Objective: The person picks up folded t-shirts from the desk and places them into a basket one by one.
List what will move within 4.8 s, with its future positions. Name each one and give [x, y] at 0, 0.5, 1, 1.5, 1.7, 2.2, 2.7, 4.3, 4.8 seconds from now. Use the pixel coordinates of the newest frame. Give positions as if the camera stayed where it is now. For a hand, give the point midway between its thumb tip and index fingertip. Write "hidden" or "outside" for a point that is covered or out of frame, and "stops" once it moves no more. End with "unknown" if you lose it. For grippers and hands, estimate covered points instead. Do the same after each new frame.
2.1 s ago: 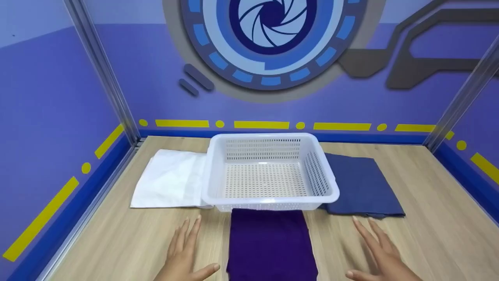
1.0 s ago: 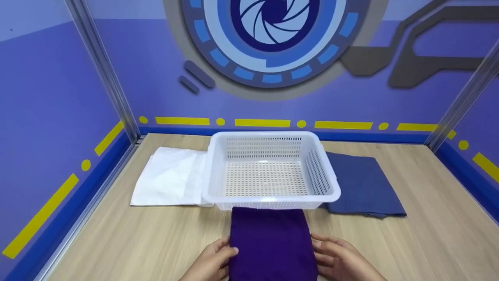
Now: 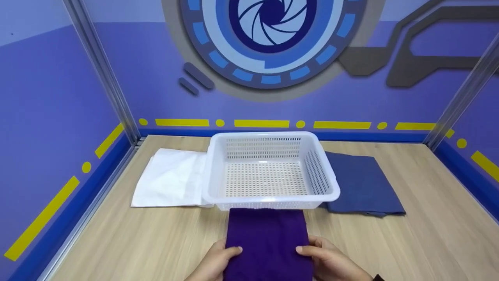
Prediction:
purple folded t-shirt: [268, 247] [271, 247] [274, 249] [279, 244] [279, 236] [284, 198] [271, 164] [269, 177] [269, 176]
left hand: [245, 246] [248, 245] [250, 243] [250, 235] [248, 229] [237, 195] [237, 166] [245, 188] [244, 187]
right hand: [295, 248] [294, 247] [297, 244] [309, 240] [314, 231] [320, 191] [301, 157] [295, 170] [293, 175]

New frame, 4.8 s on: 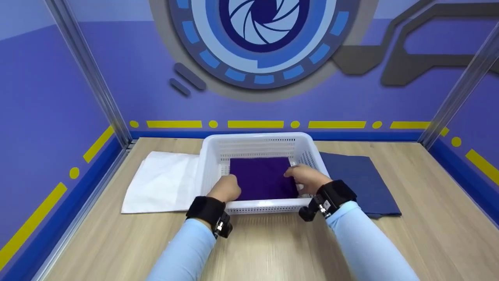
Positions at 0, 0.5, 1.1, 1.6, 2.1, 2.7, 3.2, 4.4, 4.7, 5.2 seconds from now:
white folded t-shirt: [166, 183] [166, 183] [166, 183] [166, 183] [164, 182] [163, 190] [158, 201] [170, 254] [183, 260] [200, 263]
left hand: [238, 190] [241, 173] [234, 164] [185, 164] [193, 181] [195, 189] [193, 202] [205, 252] [216, 261] [246, 264]
right hand: [287, 177] [304, 159] [320, 164] stops

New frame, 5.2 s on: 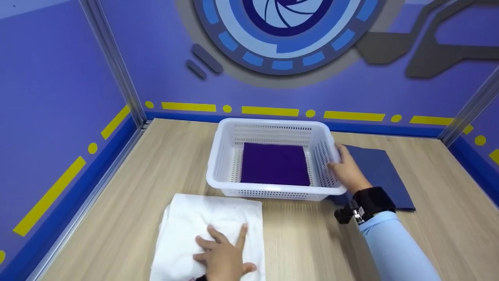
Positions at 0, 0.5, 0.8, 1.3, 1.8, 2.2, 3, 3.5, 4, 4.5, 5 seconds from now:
white folded t-shirt: [211, 241] [213, 242] [213, 241] [229, 241] [255, 242] [272, 242] [279, 239] [278, 240] [279, 241] stops
left hand: [255, 246] [252, 251] [247, 253] [265, 256] [292, 257] [309, 256] [281, 242] [238, 231] [238, 241] [251, 244] [251, 238]
right hand: [335, 155] [335, 156] [334, 156] [334, 156] [334, 156] [334, 155] [335, 155] [345, 189] [332, 230] [316, 248] [311, 250]

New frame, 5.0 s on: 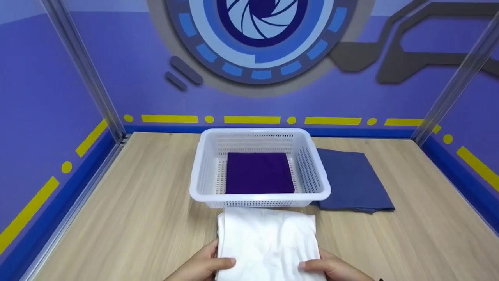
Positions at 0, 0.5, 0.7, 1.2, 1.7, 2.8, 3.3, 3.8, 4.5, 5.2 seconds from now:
white folded t-shirt: [270, 251] [276, 258] [283, 253] [284, 203] [270, 157] [260, 171] stops
left hand: [238, 250] [244, 252] [245, 251] [237, 194] [231, 155] [233, 177] [229, 180] [230, 183] [207, 156] [200, 167]
right hand: [299, 257] [310, 263] [320, 257] [321, 200] [304, 151] [290, 170] [293, 173] [291, 179] [308, 156] [331, 173]

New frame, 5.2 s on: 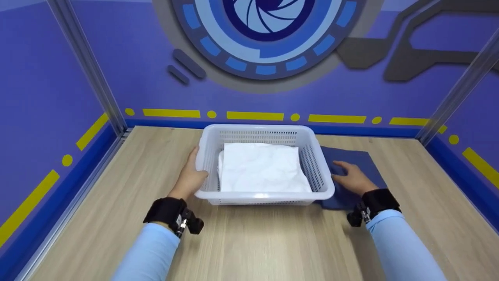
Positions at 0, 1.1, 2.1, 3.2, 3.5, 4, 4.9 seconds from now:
blue folded t-shirt: [351, 179] [364, 194] [369, 230] [352, 252] [345, 254] [318, 253] [270, 248]
right hand: [334, 171] [336, 194] [344, 229] [328, 257] [319, 260] [295, 261] [250, 262]

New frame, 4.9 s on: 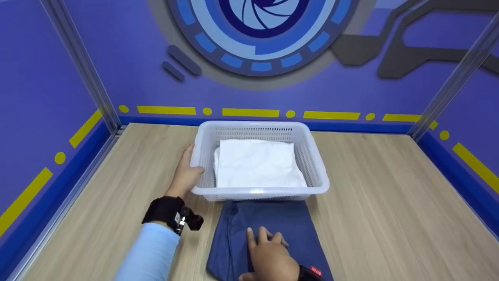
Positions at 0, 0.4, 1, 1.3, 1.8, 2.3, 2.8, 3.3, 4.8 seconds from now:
blue folded t-shirt: [267, 243] [256, 243] [257, 244] [257, 244] [257, 244] [260, 246] [261, 245] [263, 250] [261, 151]
left hand: [198, 160] [198, 160] [200, 163] [202, 182] [210, 230] [232, 239] [236, 242] [234, 242] [231, 147]
right hand: [247, 257] [235, 257] [244, 267] [272, 251] [314, 235] [308, 248] [288, 245] [296, 247] [297, 145]

